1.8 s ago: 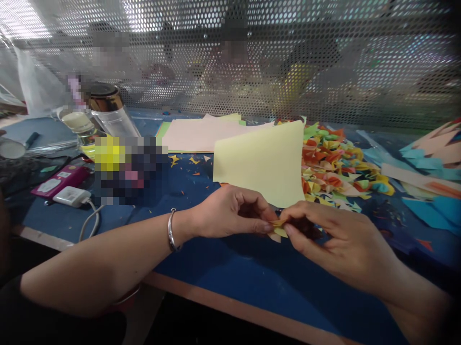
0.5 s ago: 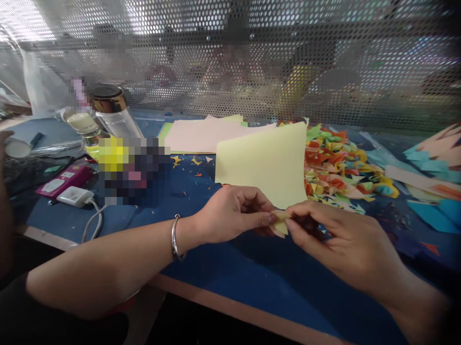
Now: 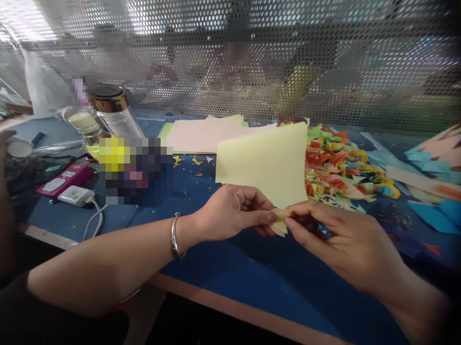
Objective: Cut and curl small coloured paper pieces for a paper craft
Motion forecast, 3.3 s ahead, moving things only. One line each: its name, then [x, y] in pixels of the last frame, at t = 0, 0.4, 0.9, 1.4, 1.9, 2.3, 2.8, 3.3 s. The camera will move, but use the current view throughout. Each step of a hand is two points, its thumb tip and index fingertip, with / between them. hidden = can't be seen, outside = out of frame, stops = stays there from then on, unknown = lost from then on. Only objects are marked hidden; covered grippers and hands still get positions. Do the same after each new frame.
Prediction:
small folded yellow and peach paper piece: [279, 221] [279, 221] [279, 217] [280, 218] [282, 218] [275, 214] [272, 216] [276, 217]
left hand: [298, 221]/[274, 218] [299, 229]/[275, 217] [298, 215]/[272, 215] [301, 215]/[275, 216] [301, 217]/[273, 210] [287, 218]/[258, 201] [275, 220]/[258, 201] [274, 226]/[265, 209]

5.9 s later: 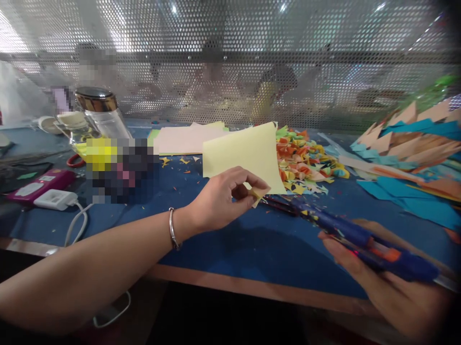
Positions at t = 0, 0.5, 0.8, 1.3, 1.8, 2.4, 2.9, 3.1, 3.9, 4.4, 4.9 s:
small folded yellow and peach paper piece: [258, 194] [261, 201] [262, 202] [262, 205] [262, 205] [263, 203] [265, 201] [265, 201] [267, 211] stops
blue hot glue gun: [360, 240] [348, 248] [344, 247] [343, 247] [343, 248] [345, 247] [371, 251] [371, 258] [359, 257] stops
left hand: [251, 200]/[264, 190] [255, 203]/[272, 199] [254, 203]/[274, 202] [252, 204]/[274, 204] [255, 204]/[275, 204] [254, 203]/[274, 201] [258, 204]/[274, 199] [258, 205]/[272, 199] [260, 210]/[280, 210] stops
right hand: [331, 240]/[333, 240] [327, 247]/[320, 247] [326, 245]/[322, 249] [318, 247]/[317, 248] [313, 249]/[316, 252] [319, 246]/[319, 249] [347, 251]/[336, 253] [343, 258]/[331, 252] [334, 260]/[322, 258] [337, 262]/[321, 262] [331, 262]/[320, 263]

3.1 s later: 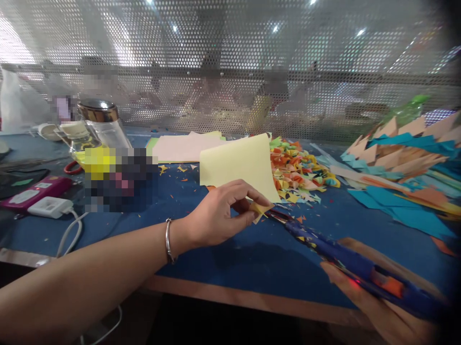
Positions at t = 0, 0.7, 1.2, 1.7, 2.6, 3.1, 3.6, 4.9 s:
small folded yellow and peach paper piece: [260, 210] [262, 220] [262, 221] [262, 220] [252, 196] [249, 199] stops
blue hot glue gun: [360, 267] [348, 266] [347, 266] [347, 267] [360, 246] [367, 236] stops
left hand: [253, 214]/[267, 209] [255, 219]/[274, 219] [255, 218]/[275, 220] [255, 219]/[275, 219] [256, 203]/[247, 186] [254, 205]/[240, 180] [256, 207]/[243, 184] [254, 202]/[241, 182]
right hand: [337, 268]/[326, 262] [328, 271]/[317, 268] [330, 272]/[317, 272] [325, 273]/[316, 274] unknown

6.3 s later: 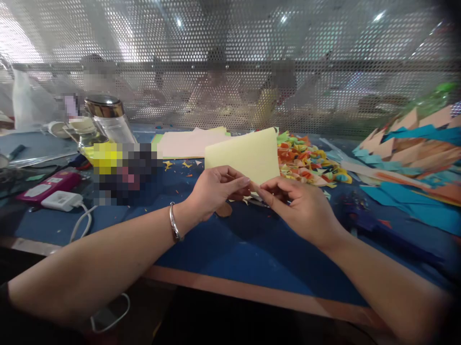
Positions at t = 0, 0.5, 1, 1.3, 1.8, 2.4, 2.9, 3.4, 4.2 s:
small folded yellow and peach paper piece: [254, 188] [254, 189] [254, 187] [254, 188] [256, 189] [260, 192] stops
left hand: [253, 178]/[245, 184] [261, 185]/[251, 184] [258, 185]/[252, 184] [255, 186]/[253, 183] [257, 188]/[257, 185] [262, 199]/[265, 190] [261, 198]/[266, 191] [258, 196]/[263, 190] [261, 199]/[264, 192]
right hand: [257, 192]/[259, 199] [254, 194]/[257, 200] [256, 192]/[259, 199] [258, 192]/[258, 199] [259, 191]/[258, 199] [262, 194]/[262, 201] [264, 194]/[263, 201] stops

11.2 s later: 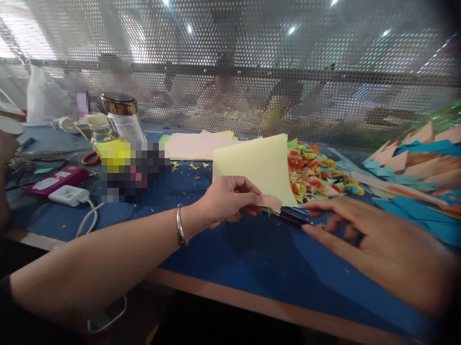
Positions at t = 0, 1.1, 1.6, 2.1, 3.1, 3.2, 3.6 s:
small folded yellow and peach paper piece: [269, 203] [270, 206] [270, 206] [269, 207] [266, 229] stops
left hand: [266, 200]/[259, 200] [290, 211]/[264, 209] [286, 215]/[262, 216] [274, 216]/[258, 218] [247, 201]/[248, 200] [246, 202]/[247, 201] [241, 197]/[242, 196]

